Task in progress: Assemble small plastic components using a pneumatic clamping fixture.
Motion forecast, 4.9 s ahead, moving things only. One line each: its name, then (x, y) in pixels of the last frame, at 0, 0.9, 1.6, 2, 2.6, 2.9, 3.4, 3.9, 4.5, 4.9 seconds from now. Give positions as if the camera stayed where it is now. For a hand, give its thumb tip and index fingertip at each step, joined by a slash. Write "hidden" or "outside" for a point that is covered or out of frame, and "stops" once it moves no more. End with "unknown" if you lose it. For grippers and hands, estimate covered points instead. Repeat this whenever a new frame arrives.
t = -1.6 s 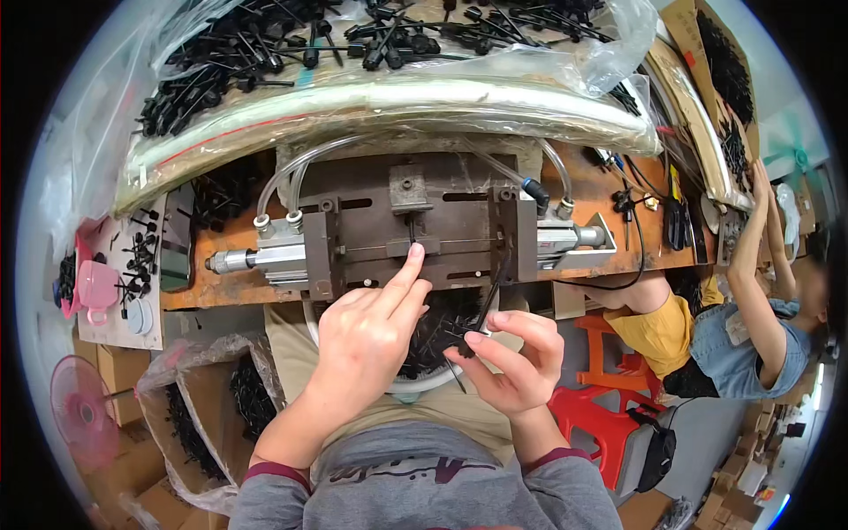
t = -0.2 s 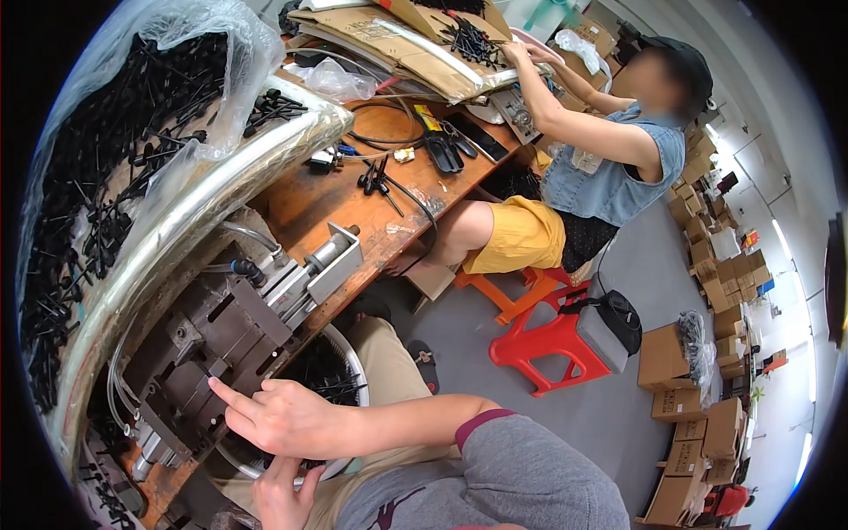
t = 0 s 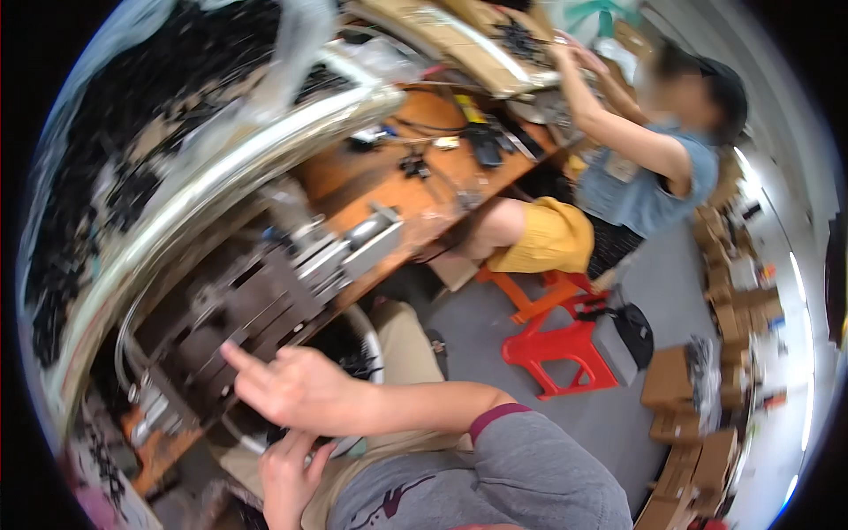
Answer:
black plastic stem with cap: (221, 337) (240, 348) hidden hidden hidden hidden hidden hidden hidden hidden
bunch of black plastic stems: (143, 184) (143, 184) (143, 184) (143, 184) (136, 192) (136, 191) (119, 209) (131, 175) (196, 120) (306, 379)
left hand: (330, 450)/(319, 438) (279, 477)/(273, 470) (302, 467)/(285, 456) (291, 460)/(272, 452) (288, 456)/(280, 445) (290, 452)/(282, 441) (298, 455)/(291, 438) (301, 457)/(297, 441) (279, 438)/(243, 428) (282, 402)/(244, 380)
right hand: (268, 396)/(263, 385) (290, 403)/(278, 390) unknown

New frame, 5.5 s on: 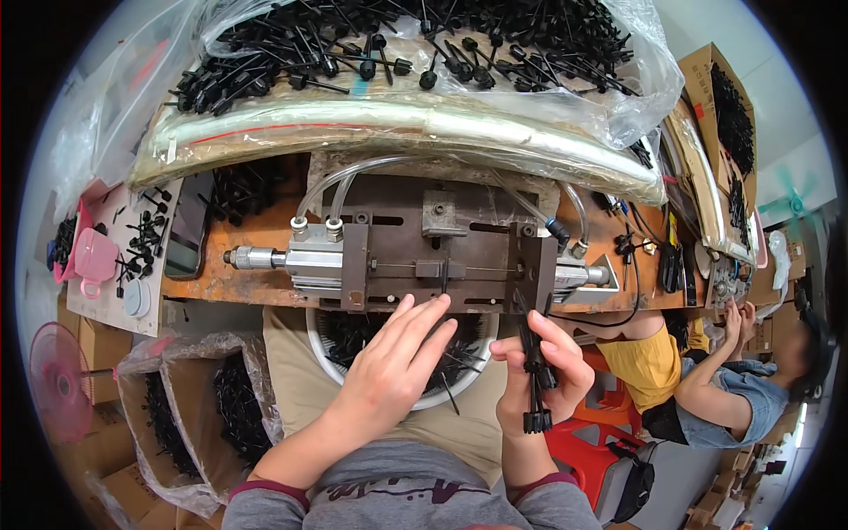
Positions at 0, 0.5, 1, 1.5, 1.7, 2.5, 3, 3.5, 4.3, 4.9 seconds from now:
bunch of black plastic stems: (534, 371) (532, 372) (506, 381) (450, 405) (455, 400) (489, 370) (481, 366) (491, 376) (534, 375) (491, 387)
black plastic stem with cap: (445, 272) (440, 257) (441, 255) hidden hidden hidden hidden hidden hidden hidden
black plastic stem with cap: hidden hidden hidden (441, 334) (428, 347) (418, 267) (431, 255) hidden hidden hidden
black plastic stem with cap: hidden hidden hidden hidden hidden hidden hidden hidden (442, 256) (440, 284)
left hand: (431, 354)/(447, 323) (430, 332)/(437, 311) (427, 329)/(437, 303) (417, 382)/(421, 340) (405, 372)/(414, 338) (409, 323)/(414, 306) (425, 317)/(425, 302) (448, 362)/(455, 329) (438, 331)/(442, 309) (469, 415)/(480, 375)
right hand: (500, 355)/(549, 347) (494, 357)/(529, 350) (486, 356)/(512, 342) (448, 394)/(465, 367) (450, 392)/(466, 364) (485, 356)/(498, 336) (475, 361)/(494, 341) (486, 356)/(496, 337) (512, 344)/(538, 342) (474, 367)/(480, 339)

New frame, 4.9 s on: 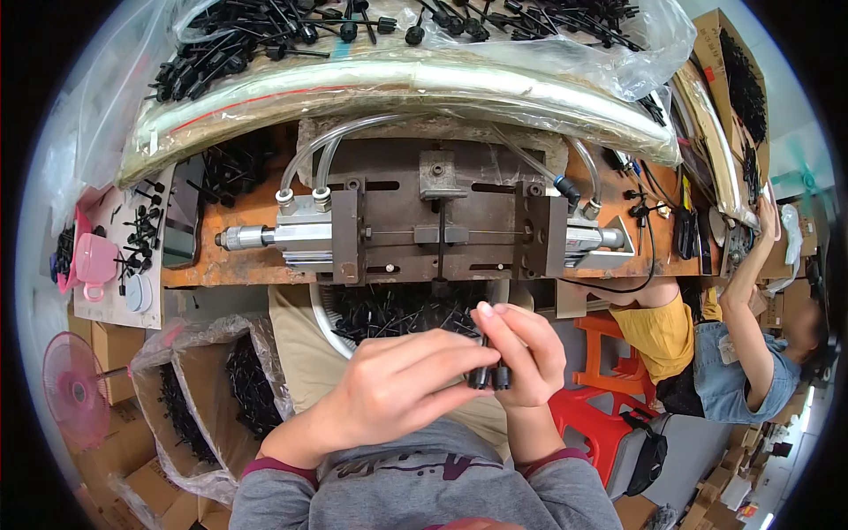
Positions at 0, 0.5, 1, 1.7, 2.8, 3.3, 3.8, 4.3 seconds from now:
bunch of black plastic stems: (500, 360) (529, 347) (536, 331) (491, 262) hidden hidden hidden hidden
black plastic stem with cap: (480, 360) (438, 232) (443, 224) (445, 234) hidden hidden hidden hidden
bunch of black plastic stems: hidden hidden hidden hidden (460, 17) (460, 17) (460, 17) (473, 36)
left hand: (476, 393)/(486, 350) (434, 313)/(441, 288) (437, 303)/(445, 276) (434, 317)/(439, 296) (336, 468)/(409, 393) (391, 469)/(439, 397) (396, 427)/(406, 369) (375, 398)/(381, 338)
right hand: (481, 340)/(486, 309) (509, 309)/(521, 284) (525, 410)/(560, 278) (465, 317)/(480, 295) outside (504, 502)/(554, 527) (492, 28)/(505, 15) (455, 41)/(470, 24)

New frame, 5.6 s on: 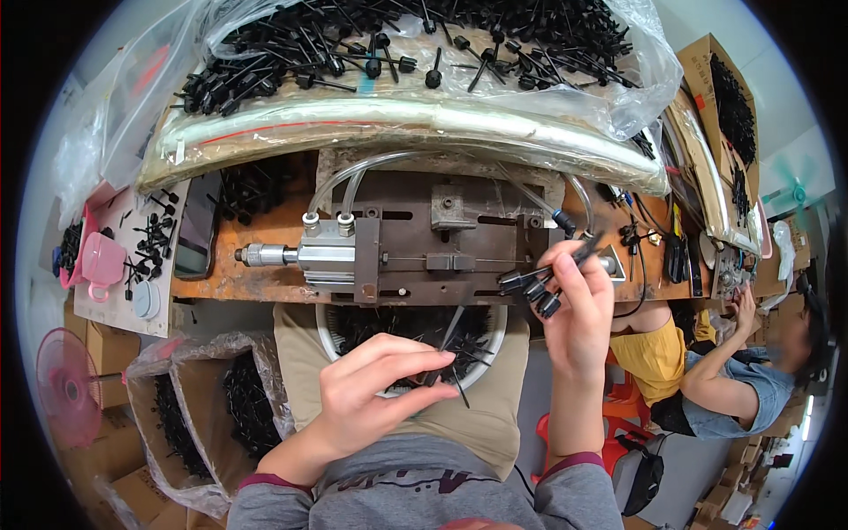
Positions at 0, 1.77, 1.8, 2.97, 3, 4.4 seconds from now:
bunch of black plastic stems: (546, 281) (524, 338) (523, 337) (531, 340) (530, 340) hidden
black plastic stem with cap: (449, 337) (452, 256) (451, 255) hidden hidden hidden
left hand: (445, 387)/(446, 351) (449, 338)/(448, 314) (448, 336)/(447, 314) (443, 335)/(448, 313) (445, 332)/(449, 311) (462, 404)/(470, 382)
right hand: (561, 258)/(553, 252) (516, 322)/(504, 324) (514, 323)/(504, 325) (518, 329)/(508, 312) (516, 330)/(507, 314) (511, 313)/(492, 317)

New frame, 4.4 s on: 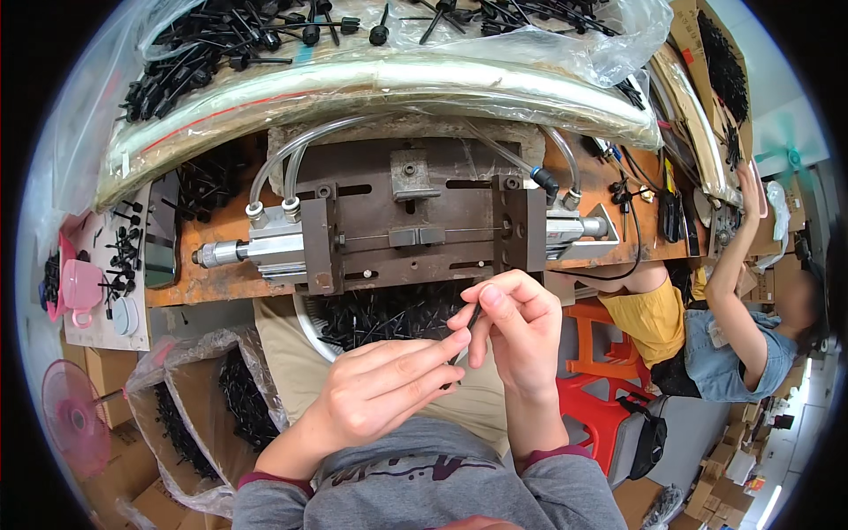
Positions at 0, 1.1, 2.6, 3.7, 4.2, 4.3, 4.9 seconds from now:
black plastic stem with cap: (466, 334) (418, 228) hidden hidden hidden hidden hidden
black plastic stem with cap: hidden hidden (261, 53) (422, 310) (423, 324) stops
left hand: (444, 392)/(449, 369) (419, 316)/(420, 294) (438, 397)/(434, 353) (406, 388)/(410, 362) stops
right hand: (489, 289)/(468, 294) (506, 243)/(506, 215) (276, 45)/(276, 48) (443, 264)/(424, 273) (432, 272)/(418, 280) (431, 277)/(418, 282) (427, 288)/(416, 292)

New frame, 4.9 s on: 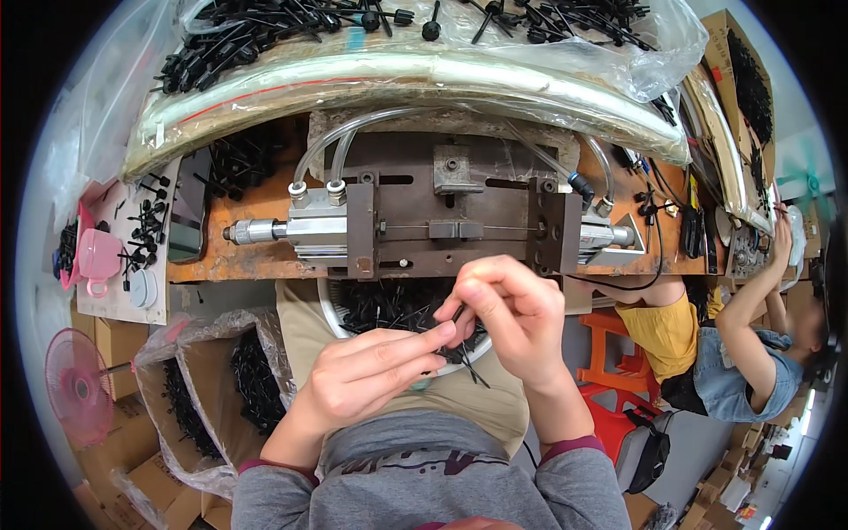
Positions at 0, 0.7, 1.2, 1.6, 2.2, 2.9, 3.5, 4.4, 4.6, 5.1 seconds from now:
black plastic stem with cap: (456, 319) (436, 226) (458, 211) (460, 210) (458, 210) hidden hidden hidden hidden hidden
bunch of black plastic stems: hidden (532, 21) (515, 16) (501, 19) (495, 36) outside (485, 272) (506, 293) (509, 296) (525, 298)
black plastic stem with cap: hidden hidden hidden hidden hidden hidden (462, 324) (482, 333) (488, 335) (502, 335)
left hand: (427, 381)/(436, 353) (437, 318)/(437, 292) (453, 295)/(458, 276) (452, 295)/(457, 276) (452, 297)/(455, 279) (458, 393)/(453, 360) (439, 334)/(448, 301) (475, 361)/(484, 323) (482, 379)/(484, 339) (495, 378)/(494, 343)
right hand: (465, 281)/(453, 284) (604, 34)/(603, 31) (543, 38)/outside (542, 36)/(503, 3) (525, 31)/(504, 23) outside (465, 316)/(468, 290) (487, 309)/(483, 269) (501, 304)/(484, 271) (513, 302)/(512, 273)

